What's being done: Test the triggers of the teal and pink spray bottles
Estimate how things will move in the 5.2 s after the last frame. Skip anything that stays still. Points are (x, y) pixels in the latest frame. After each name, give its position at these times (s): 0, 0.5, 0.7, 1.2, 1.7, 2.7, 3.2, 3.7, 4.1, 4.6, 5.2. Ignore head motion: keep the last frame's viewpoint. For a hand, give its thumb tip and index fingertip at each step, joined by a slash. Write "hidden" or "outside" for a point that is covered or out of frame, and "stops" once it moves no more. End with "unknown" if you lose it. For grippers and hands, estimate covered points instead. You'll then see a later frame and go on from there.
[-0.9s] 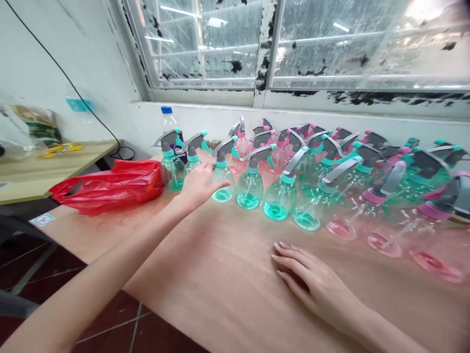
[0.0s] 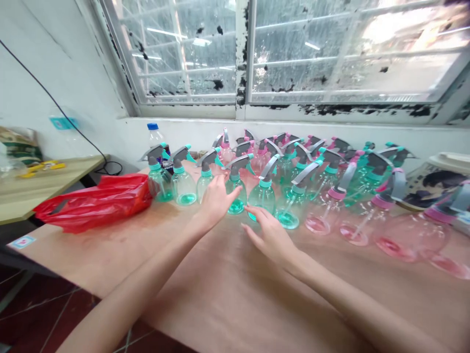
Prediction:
teal spray bottle with grey head: (236, 189) (234, 190) (233, 197) (277, 241) (310, 256) (325, 254) (327, 251) (327, 251) (326, 252) (324, 249) (324, 248)
left hand: (239, 187)/(231, 175) (235, 186)/(231, 179) (235, 191)/(229, 193) (272, 257)/(271, 239) (347, 251)/(323, 205) (357, 241)/(374, 238) (354, 238)/(374, 225) (355, 237)/(377, 227) (351, 239)/(367, 236) (351, 230)/(364, 220) (353, 230)/(363, 219)
right hand: (247, 225)/(242, 209) (233, 204)/(237, 186) (231, 213)/(233, 191) (289, 271)/(297, 233) (306, 288)/(324, 242) (330, 259)/(322, 249) (333, 260)/(324, 249) stops

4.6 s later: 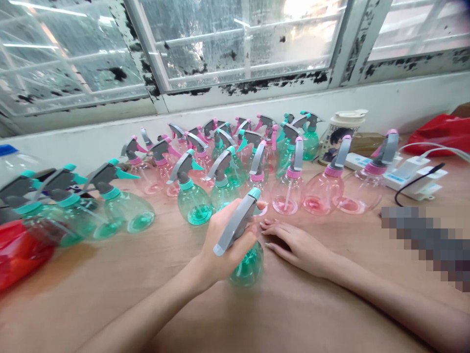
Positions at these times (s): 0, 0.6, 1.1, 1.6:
left hand: (254, 226)/(265, 210) (256, 225)/(265, 208) (254, 226)/(259, 224) (255, 223)/(263, 209)

